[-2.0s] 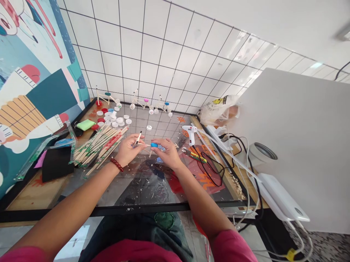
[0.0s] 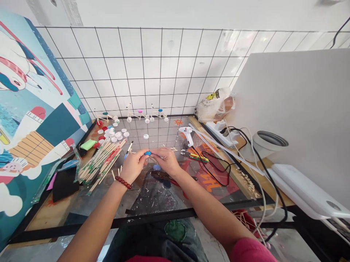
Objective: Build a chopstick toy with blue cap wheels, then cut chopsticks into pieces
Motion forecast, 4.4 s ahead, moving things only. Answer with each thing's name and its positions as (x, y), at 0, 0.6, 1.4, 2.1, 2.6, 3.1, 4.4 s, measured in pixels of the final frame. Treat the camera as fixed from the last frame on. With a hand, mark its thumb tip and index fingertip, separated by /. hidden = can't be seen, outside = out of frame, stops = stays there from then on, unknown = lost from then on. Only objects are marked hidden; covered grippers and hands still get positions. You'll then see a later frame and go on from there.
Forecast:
chopstick toy with blue cap wheels: (144, 156) (143, 154) (143, 155) (146, 153) (145, 154) (145, 155) (138, 138)
left hand: (147, 155)/(150, 152) (145, 156)/(149, 148) (144, 155)/(150, 151) (127, 159)/(124, 148) (137, 159)/(134, 147) (137, 159)/(136, 148) (131, 144)/(129, 134)
right hand: (150, 155)/(146, 154) (153, 160)/(149, 147) (152, 170)/(147, 151) (159, 159)/(152, 151) (147, 153)/(146, 147) (147, 152)/(146, 150) (176, 146)/(169, 145)

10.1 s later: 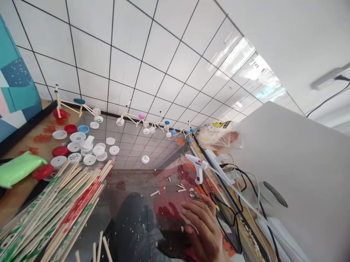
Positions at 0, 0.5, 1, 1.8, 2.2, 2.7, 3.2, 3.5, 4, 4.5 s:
right hand: (190, 224)/(181, 214) (188, 226)/(181, 219) (189, 236)/(182, 230) (190, 238)/(183, 230) (184, 243)/(177, 234) (184, 244)/(177, 236) (183, 244)/(176, 235) (181, 241)/(175, 233) (180, 240)/(175, 231) (177, 242)/(171, 234)

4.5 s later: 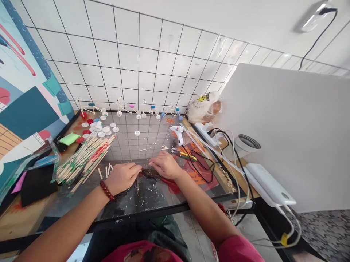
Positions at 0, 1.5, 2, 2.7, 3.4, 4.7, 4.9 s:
red-handled pliers: (156, 175) (156, 175) (160, 177) (166, 160) stops
short cut chopstick piece: (112, 167) (112, 167) (112, 167) (112, 167) (128, 161) (137, 173) (129, 181)
short cut chopstick piece: (100, 174) (100, 174) (100, 174) (100, 174) (102, 176) (143, 152) (144, 149)
left hand: (139, 169)/(141, 170) (121, 171)/(128, 170) (115, 167)/(123, 166) (100, 156)/(103, 153) (97, 167)/(93, 175) (135, 150)/(138, 152) (136, 147)/(138, 150)
right hand: (150, 164)/(150, 165) (157, 159)/(157, 161) (159, 178)/(157, 172) (159, 160)/(159, 156) (132, 163)/(132, 166) (138, 168)/(140, 175) (129, 183)/(134, 189)

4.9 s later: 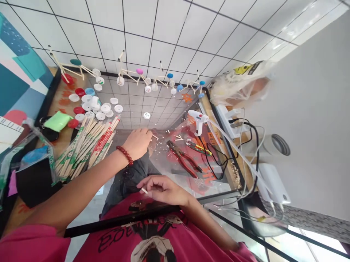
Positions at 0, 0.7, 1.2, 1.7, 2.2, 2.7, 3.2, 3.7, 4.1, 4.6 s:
red-handled pliers: (182, 156) (182, 156) (182, 156) (182, 156) (182, 156) (197, 161) (195, 156) stops
short cut chopstick piece: (146, 191) (151, 191) (125, 157) (129, 129) (144, 143) (184, 134) (174, 122) (180, 143) (171, 138) (139, 152)
short cut chopstick piece: (155, 137) (128, 146) (113, 175) (114, 173) (112, 174) (114, 173) (122, 164) (130, 156) (125, 154) (123, 152)
left hand: (147, 138)/(149, 139) (128, 146)/(132, 143) (113, 172)/(112, 174) (113, 170)/(114, 171) (114, 171)/(114, 170) (115, 170)/(114, 170) (129, 154)/(125, 159) (130, 155)/(124, 159) (133, 154)/(132, 151) (131, 154)/(132, 151)
right hand: (147, 197)/(151, 197) (151, 194)/(153, 194) (128, 154)/(127, 156) (131, 128)/(131, 131) (147, 139)/(147, 142) (179, 135)/(176, 138) (171, 121)/(168, 125) (176, 144)/(174, 147) (172, 139)/(170, 143) (140, 156)/(142, 155)

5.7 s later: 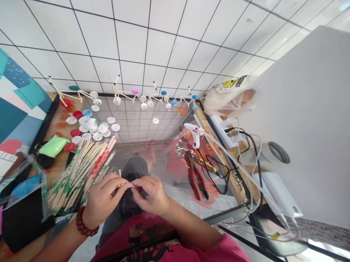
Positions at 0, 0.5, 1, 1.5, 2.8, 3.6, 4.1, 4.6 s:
short cut chopstick piece: (134, 186) (133, 182) (134, 183) (132, 184) (133, 182) (131, 182) (140, 175) (131, 215)
short cut chopstick piece: (126, 184) (127, 179) (128, 182) hidden (127, 180) (126, 181) (116, 198) (118, 199)
left hand: (128, 183)/(129, 185) (125, 181)/(129, 181) (126, 183)/(127, 189) (126, 187)/(129, 192) (125, 184)/(131, 179) (125, 182)/(127, 184) (116, 177)/(116, 181) (117, 195)/(113, 194)
right hand: (135, 189)/(129, 188) (135, 187)/(132, 185) (135, 186)/(131, 186) (135, 188)/(129, 186) (136, 184)/(132, 182) (135, 186)/(131, 184) (141, 178)/(137, 176) (128, 214)/(128, 219)

